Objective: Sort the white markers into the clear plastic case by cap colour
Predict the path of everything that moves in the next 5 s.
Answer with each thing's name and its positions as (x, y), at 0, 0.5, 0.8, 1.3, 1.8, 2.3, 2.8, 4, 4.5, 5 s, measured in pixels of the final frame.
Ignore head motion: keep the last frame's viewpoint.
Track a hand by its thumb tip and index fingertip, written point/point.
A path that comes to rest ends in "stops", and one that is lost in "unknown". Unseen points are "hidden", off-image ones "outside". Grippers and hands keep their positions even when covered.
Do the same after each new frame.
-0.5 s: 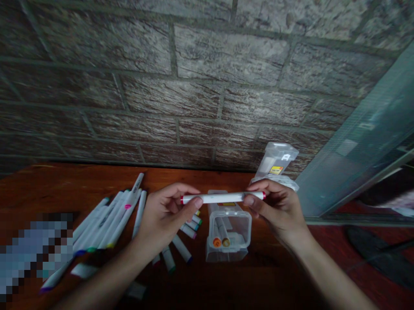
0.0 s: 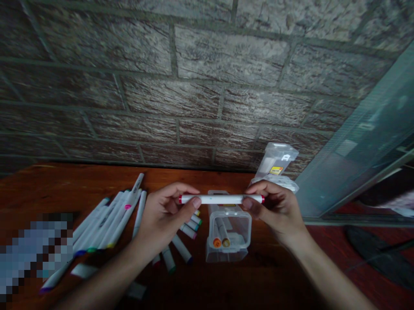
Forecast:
white marker with red ends: (222, 199) (222, 199) (221, 196) (221, 192) (221, 189) (221, 188) (222, 190) (222, 197) (221, 190) (221, 187)
left hand: (201, 200)/(198, 196) (204, 200)/(201, 195) (200, 196)/(199, 190) (190, 189)/(197, 184) (184, 186)/(195, 179) (182, 187)/(195, 178) (193, 192)/(198, 183) (204, 201)/(201, 193) (194, 190)/(199, 181) (186, 186)/(196, 177)
right hand: (241, 201)/(247, 199) (241, 200)/(246, 199) (245, 197)/(246, 194) (253, 189)/(247, 186) (260, 184)/(249, 181) (261, 183)/(249, 179) (250, 192)/(250, 186) (241, 198)/(248, 196) (253, 188)/(246, 185) (259, 182)/(249, 180)

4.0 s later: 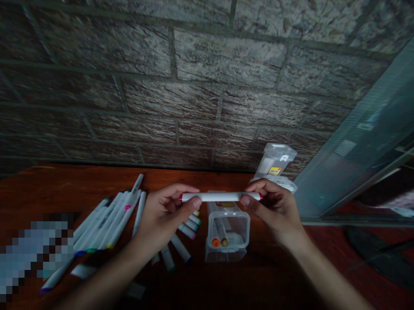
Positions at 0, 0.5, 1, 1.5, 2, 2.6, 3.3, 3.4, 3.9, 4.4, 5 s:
white marker with red ends: (221, 197) (220, 190) (220, 187) (220, 187) (220, 189) (222, 199) (221, 199) (220, 197) (220, 192) (219, 187) (220, 186)
left hand: (203, 201)/(200, 194) (193, 190)/(198, 182) (185, 186)/(196, 177) (183, 185)/(195, 176) (191, 189)/(199, 181) (202, 203)/(201, 195) (204, 201)/(201, 194) (203, 199)/(201, 192) (192, 190)/(196, 183) (186, 184)/(195, 178) (183, 185)/(195, 178)
right hand: (240, 198)/(247, 196) (251, 188)/(244, 185) (257, 182)/(247, 180) (260, 181)/(248, 177) (252, 185)/(246, 181) (239, 200)/(249, 197) (238, 201)/(245, 199) (239, 199)/(244, 197) (248, 189)/(244, 189) (254, 184)/(246, 181) (258, 182)/(246, 178)

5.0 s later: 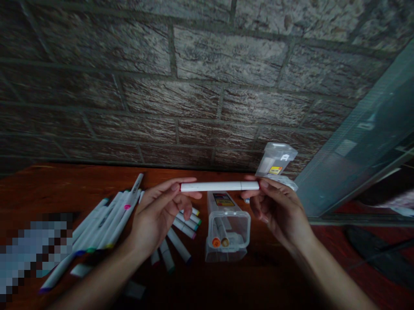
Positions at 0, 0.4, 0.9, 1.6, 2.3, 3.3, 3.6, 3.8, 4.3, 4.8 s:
white marker with red ends: (220, 186) (221, 188) (222, 196) (222, 201) (221, 193) (219, 189) (219, 188) (220, 188) (220, 193) (221, 198)
left hand: (183, 185)/(195, 178) (183, 185)/(195, 179) (200, 198)/(202, 190) (204, 205)/(203, 197) (194, 194)/(197, 186) (183, 186)/(194, 179) (182, 185)/(194, 178) (185, 184)/(194, 177) (200, 195)/(200, 189) (202, 199)/(199, 195)
right hand: (259, 182)/(246, 177) (260, 182)/(247, 190) (242, 198)/(248, 193) (239, 202)/(243, 197) (249, 190)/(242, 188) (258, 184)/(247, 181) (258, 180)/(245, 181) (257, 182)/(244, 181) (246, 191)/(246, 188) (239, 199)/(248, 198)

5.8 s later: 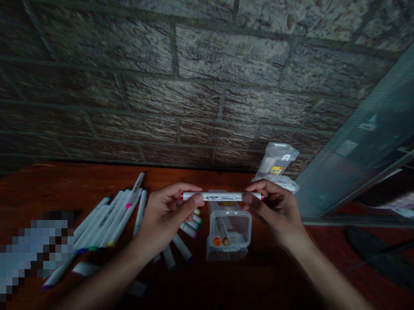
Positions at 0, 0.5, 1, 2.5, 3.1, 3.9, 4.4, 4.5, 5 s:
white marker with red ends: (223, 196) (222, 194) (221, 189) (222, 186) stops
left hand: (202, 196)/(202, 191) (199, 193)/(202, 187) (191, 186)/(198, 180) (185, 183)/(196, 177) stops
right hand: (243, 195)/(245, 194) (247, 191)/(245, 189) (253, 185)/(246, 184) (261, 179)/(249, 180) stops

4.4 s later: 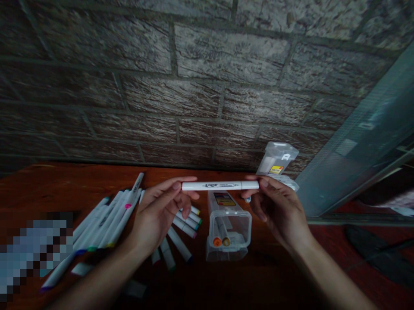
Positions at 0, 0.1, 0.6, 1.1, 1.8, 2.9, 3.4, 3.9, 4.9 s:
white marker with red ends: (221, 185) (221, 185) (220, 185) (218, 184) (204, 153) (214, 162) (223, 175) (226, 177) (226, 178)
left hand: (185, 184)/(195, 176) (185, 183)/(195, 177) (184, 184)/(195, 176) (192, 187)/(195, 176) (189, 140)/(188, 133) (215, 158)/(217, 146) (225, 173)/(228, 161) (229, 174)/(233, 162) (226, 177)/(233, 164)
right hand: (259, 180)/(247, 179) (260, 180)/(248, 179) (259, 180)/(247, 179) (248, 187)/(242, 179) (222, 174)/(224, 175) (217, 174)/(214, 174) (218, 177)/(215, 171) stops

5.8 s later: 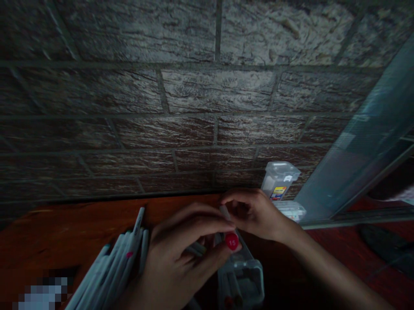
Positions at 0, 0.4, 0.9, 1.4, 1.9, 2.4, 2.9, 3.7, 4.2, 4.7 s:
white marker with red ends: (229, 230) (219, 210) (224, 205) (224, 231) (221, 233) (226, 228) (221, 232) (235, 193) (220, 217) (220, 203)
left hand: (229, 237)/(235, 232) (208, 219)/(213, 209) (199, 214)/(206, 208) (214, 228)/(219, 226) (214, 225)/(213, 227) (218, 223)/(223, 221) (219, 217)/(224, 216) (211, 209)/(214, 202) (218, 228)/(220, 218) (197, 207)/(198, 205)
right hand: (225, 216)/(220, 209) (234, 209)/(230, 203) (236, 212)/(234, 207) (223, 239)/(222, 234) (221, 244)/(216, 232) (227, 234)/(221, 230) (227, 245)/(219, 219) (256, 187)/(258, 178) (228, 220)/(225, 213) (241, 212)/(238, 204)

